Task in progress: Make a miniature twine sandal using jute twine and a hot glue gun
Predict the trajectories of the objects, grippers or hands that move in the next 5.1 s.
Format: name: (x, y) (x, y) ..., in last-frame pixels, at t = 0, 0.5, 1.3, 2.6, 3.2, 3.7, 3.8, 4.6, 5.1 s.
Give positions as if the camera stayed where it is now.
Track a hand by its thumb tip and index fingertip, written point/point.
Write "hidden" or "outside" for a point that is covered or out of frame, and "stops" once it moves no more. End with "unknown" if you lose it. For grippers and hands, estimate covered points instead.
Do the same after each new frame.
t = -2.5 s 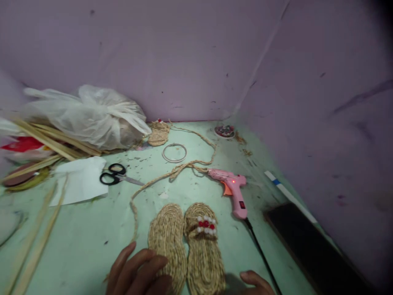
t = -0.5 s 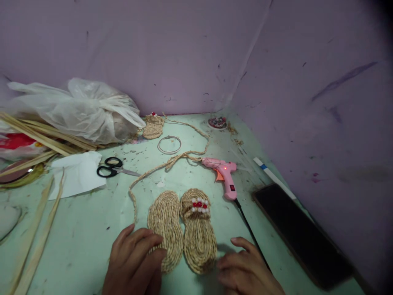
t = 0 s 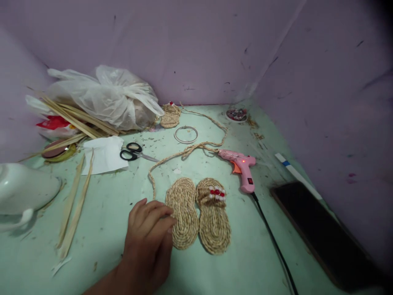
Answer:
left hand: (166, 228)/(179, 225) (161, 209)/(158, 218) (180, 252)/(186, 252) (164, 221)/(169, 213) (168, 219)/(172, 210) stops

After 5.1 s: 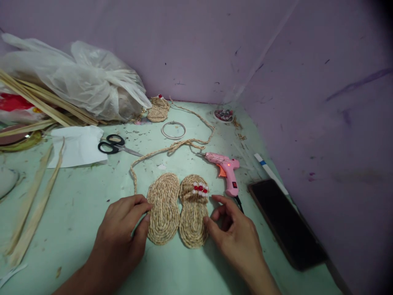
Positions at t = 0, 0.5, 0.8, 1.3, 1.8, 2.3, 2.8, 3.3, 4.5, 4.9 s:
plain coiled twine sole: (163, 208) (163, 208) (163, 208) (163, 208) (163, 208) (163, 208) (163, 208) (165, 207) (145, 208) (152, 218)
left hand: (147, 214)/(152, 207) (146, 215)/(152, 207) (147, 215)/(152, 207) (148, 214)/(153, 207) (153, 215)/(154, 207) (150, 216)/(155, 209) (149, 216)/(154, 209) (157, 212)/(150, 206) (145, 241)/(151, 222) (139, 239)/(154, 242)
right hand: (207, 216)/(210, 200) (206, 216)/(209, 199) (206, 216)/(210, 199) (206, 215)/(210, 199) (207, 216)/(211, 199) (207, 216)/(211, 200) (204, 215)/(211, 201) (184, 222)/(179, 203) (157, 238)/(162, 206) (153, 230)/(167, 204)

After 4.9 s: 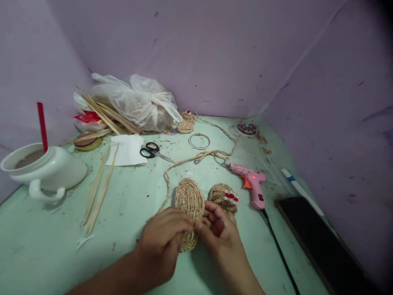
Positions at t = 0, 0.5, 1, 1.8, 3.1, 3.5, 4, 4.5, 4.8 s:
plain coiled twine sole: (189, 213) (183, 211) (184, 215) (186, 217) (189, 220) (189, 222) stops
left hand: (180, 228)/(194, 231) (188, 221)/(185, 209) (189, 226)/(185, 217) (186, 222)/(184, 221) (188, 228)/(187, 226) (187, 233)/(187, 228) (187, 233)/(188, 229) (188, 233)/(184, 231) (188, 232)/(184, 231)
right hand: (194, 221)/(200, 204) (199, 220)/(199, 201) (195, 226)/(200, 209) (194, 227)/(201, 213) (194, 225)/(201, 209) stops

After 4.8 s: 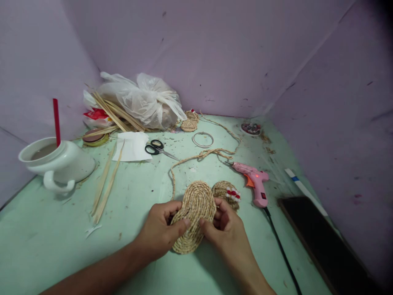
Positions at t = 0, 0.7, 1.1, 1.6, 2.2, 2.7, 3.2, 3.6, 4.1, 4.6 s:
plain coiled twine sole: (193, 216) (193, 217) (193, 217) (188, 208) (191, 212) (187, 210) (189, 213) (189, 213) (189, 209) (175, 210)
left hand: (191, 225)/(188, 224) (190, 225)/(190, 224) (192, 226)/(191, 224) (192, 210)/(189, 204) (189, 207)/(190, 202) (182, 201)/(179, 193) (173, 198)/(171, 206) (175, 206)/(167, 225) (181, 209)/(182, 214) (173, 190)/(171, 199)
right hand: (198, 219)/(203, 203) (198, 218)/(203, 203) (197, 216)/(203, 202) (203, 215)/(205, 192) (200, 218)/(206, 196) (205, 214)/(210, 192) (259, 205)/(265, 203) (202, 243)/(197, 244) (202, 244)/(200, 229) (186, 284)/(173, 258)

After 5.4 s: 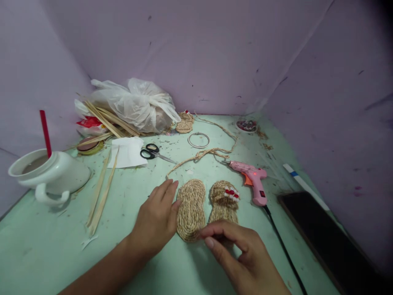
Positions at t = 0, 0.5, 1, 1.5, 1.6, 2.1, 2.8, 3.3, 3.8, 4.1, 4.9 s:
plain coiled twine sole: (190, 210) (191, 207) (191, 204) (189, 207) (189, 207) (189, 207) (189, 207) (178, 187) (190, 208) stops
left hand: (177, 201)/(179, 184) (187, 230)/(194, 212) (185, 219)/(191, 205) (160, 200)/(157, 203) (164, 204)/(161, 207) (172, 215)/(177, 213) (189, 188)/(204, 190) (177, 194)/(171, 192) (176, 223)/(181, 205) (180, 214)/(190, 201) (180, 204)/(189, 194)
right hand: (208, 237)/(200, 238) (230, 237)/(229, 218) (223, 234)/(221, 218) (252, 228)/(251, 223) (256, 229)/(255, 226) (265, 229)/(260, 229) (259, 226)/(252, 228) (257, 230)/(249, 232) (248, 230)/(240, 232) (243, 231)/(234, 233) (233, 233)/(225, 234)

